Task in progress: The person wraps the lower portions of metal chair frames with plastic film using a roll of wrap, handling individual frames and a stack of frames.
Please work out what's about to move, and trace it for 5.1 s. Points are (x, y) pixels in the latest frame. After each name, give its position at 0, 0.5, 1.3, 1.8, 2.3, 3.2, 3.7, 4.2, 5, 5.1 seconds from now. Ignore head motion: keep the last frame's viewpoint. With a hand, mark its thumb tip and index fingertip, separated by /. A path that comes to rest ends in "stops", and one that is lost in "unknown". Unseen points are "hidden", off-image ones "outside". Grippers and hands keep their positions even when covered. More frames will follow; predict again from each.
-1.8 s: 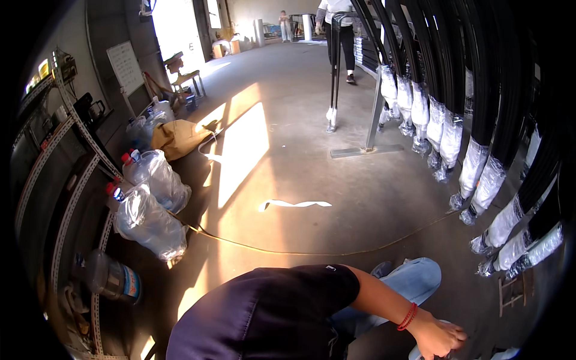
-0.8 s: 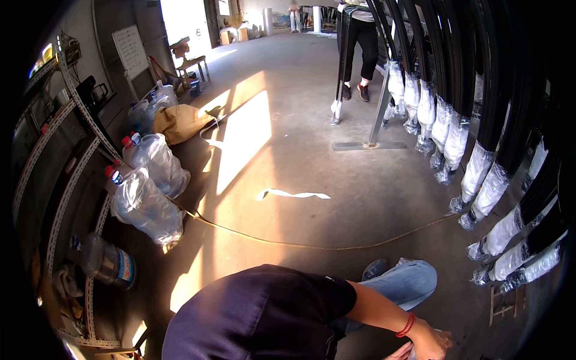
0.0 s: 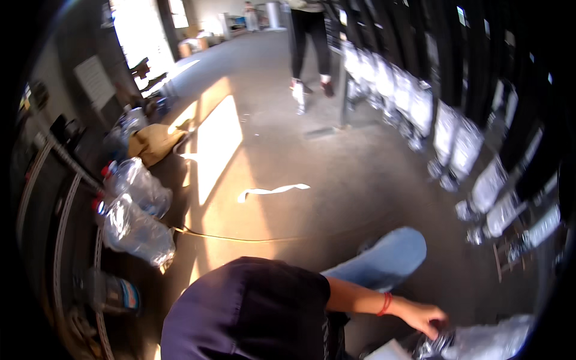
roll of plastic stretch film: (389, 353) (398, 349) (399, 342) (393, 359) (407, 347) (442, 262) (448, 274) (440, 297) (416, 344) (409, 346)
bundle of black chair frames with wrapped end: (486, 342) (481, 317) (469, 271) (473, 277) (478, 287) (478, 287) (478, 287) (488, 275) (483, 281) (483, 286)
left hand: (429, 343)/(437, 333) (440, 316)/(439, 333) (443, 306)/(448, 323) (436, 318)/(427, 328) (382, 350)/(420, 323) (434, 282)/(457, 254) (426, 282)/(427, 279) (430, 294)/(432, 305) (418, 307)/(439, 311) (419, 310)/(440, 317)
right hand: (398, 332)/(422, 321) outside/(419, 350) (378, 351)/(416, 339) outside/(409, 356) (396, 358)/(420, 346) (436, 287)/(443, 277) (455, 288)/(464, 278) (456, 290)/(468, 280) outside/(429, 322) outside/(422, 320)

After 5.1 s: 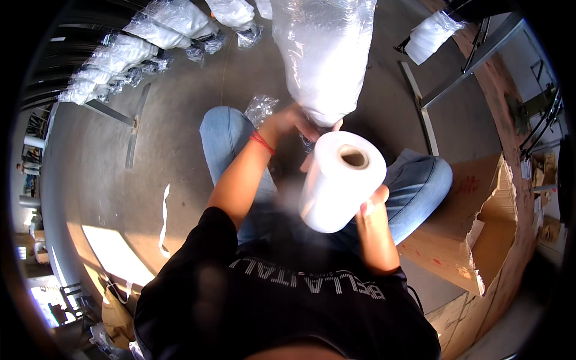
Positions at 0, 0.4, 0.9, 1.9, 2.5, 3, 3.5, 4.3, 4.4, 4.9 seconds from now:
roll of plastic stretch film: (342, 180) (338, 213) (314, 161) (478, 57) (472, 51) (490, 106) (480, 111) (472, 89) (475, 89) (463, 90)
bundle of black chair frames with wrapped end: (324, 56) (323, 56) (304, 20) outside stops
bundle of black chair frames with white foam sleeve: (432, 36) (432, 36) (432, 36) (432, 36) (427, 46) (436, 58) (445, 61) (460, 46) (460, 48) (464, 52)
left hand: (310, 142)/(340, 118) (307, 126)/(336, 111) (322, 115)/(346, 96) (371, 60)/(371, 53) (441, 32)/(441, 19) (461, 39)/outside (449, 73)/(468, 54) (453, 64)/(447, 56) (452, 64)/(446, 56) (458, 70)/(454, 61)
right hand: (362, 209)/(320, 148) (337, 261)/(319, 178) (310, 193)/(316, 142) (498, 72)/(486, 48) (493, 63)/(478, 37) (518, 133)/(494, 81) (495, 123)/(482, 96) (470, 66)/(446, 43) (466, 63)/(442, 42) (462, 70)/(440, 50)

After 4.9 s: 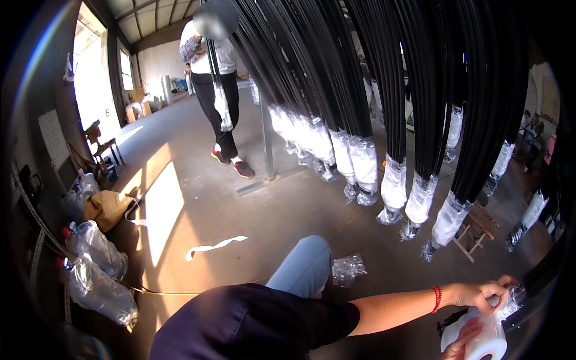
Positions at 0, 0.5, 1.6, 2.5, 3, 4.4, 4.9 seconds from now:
roll of plastic stretch film: (484, 338) (482, 334) (475, 348) (493, 329) (484, 345) (525, 266) (516, 263)
bundle of black chair frames with white foam sleeve: (508, 304) (509, 302) (507, 299) (518, 301) (512, 311) (481, 322) (476, 303)
left hand: (487, 320)/(491, 312) (495, 309)/(489, 316) (478, 319)/(497, 314) (503, 310)/(505, 304) (507, 304)/(506, 302) (504, 283)/(507, 275) (512, 276)/(523, 266)
right hand: (495, 321)/(492, 300) (491, 330)/(490, 309) (482, 344)/(481, 320) (486, 336)/(485, 314) (478, 352)/(497, 339) (527, 297)/(534, 270) (518, 298)/(530, 278)

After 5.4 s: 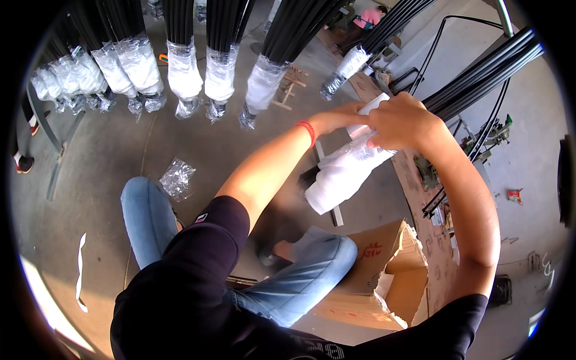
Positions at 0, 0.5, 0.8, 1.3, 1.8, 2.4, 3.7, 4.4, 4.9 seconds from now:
roll of plastic stretch film: (367, 114) (336, 117) (347, 167) (372, 189) (376, 205) (309, 114) (330, 213) (332, 132) (314, 122)
bundle of black chair frames with white foam sleeve: (356, 164) (355, 159) (390, 145) (380, 152) (359, 163) (351, 156) (351, 156) (361, 157) (330, 147)
left hand: (375, 123)/(376, 115) (319, 103)/(340, 111) (338, 173)/(356, 152) (367, 206)/(362, 166) (400, 145)/(394, 130) (355, 128)/(347, 80) (311, 225)/(325, 178) (367, 176)/(364, 146) (318, 130)/(317, 112)
right hand: (378, 144)/(380, 128) (377, 140)/(387, 128) (383, 137)/(384, 122) (368, 214)/(389, 195) (375, 205)/(394, 192) (328, 121)/(322, 112) (317, 228)/(346, 197) (339, 150)/(336, 135) (338, 154)/(326, 135)

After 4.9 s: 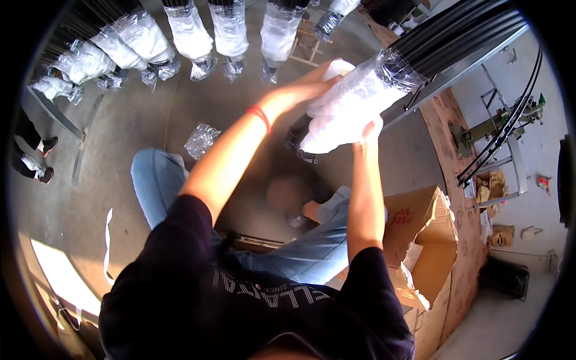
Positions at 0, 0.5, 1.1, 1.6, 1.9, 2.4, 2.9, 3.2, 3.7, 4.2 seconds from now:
roll of plastic stretch film: (338, 72) (325, 85) (306, 173) (323, 193) (372, 127) (271, 94) (254, 89) (262, 93) (261, 97) (265, 113)
bundle of black chair frames with white foam sleeve: (358, 99) (359, 98) (350, 102) (361, 98) (370, 113) (330, 106) (330, 106) (330, 106) (330, 106) (339, 90)
left hand: (343, 79)/(341, 61) (327, 97)/(328, 76) (294, 197)/(294, 148) (364, 127)/(361, 90) (372, 141)/(371, 104) (290, 134)/(271, 78) (271, 121)/(239, 80) (276, 119)/(244, 78) (277, 121)/(248, 81) (279, 131)/(252, 95)
right hand: (367, 107)/(354, 86) (333, 123)/(359, 89) (285, 202)/(335, 156) (302, 209)/(346, 171) (362, 130)/(386, 111) (285, 107)/(280, 90) (392, 325)/(396, 316) (389, 352)/(394, 344) (383, 359)/(392, 346) (288, 148)/(291, 127)

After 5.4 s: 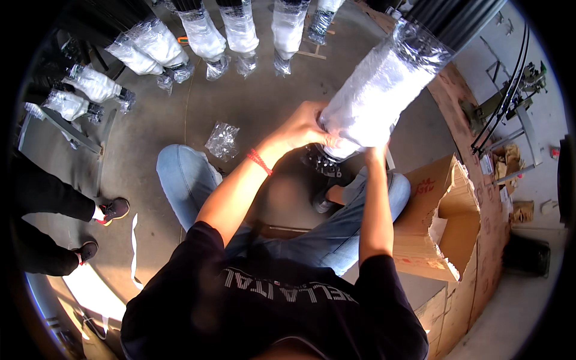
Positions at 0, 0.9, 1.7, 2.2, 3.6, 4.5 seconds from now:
roll of plastic stretch film: hidden (299, 174) (372, 153) (271, 163) (372, 159) (303, 173)
bundle of black chair frames with white foam sleeve: (376, 94) (340, 77) (362, 85) (364, 89) (347, 83) (370, 95)
left hand: (343, 147)/(345, 119) (305, 196)/(279, 164) (331, 151)/(337, 123) (287, 160)/(294, 141) (309, 142)/(316, 120) (322, 163)/(326, 140)
right hand: (368, 123)/(372, 115) (336, 177)/(332, 160) (362, 151)/(372, 145) (270, 148)/(248, 153) (352, 176)/(383, 143) (331, 183)/(309, 165)

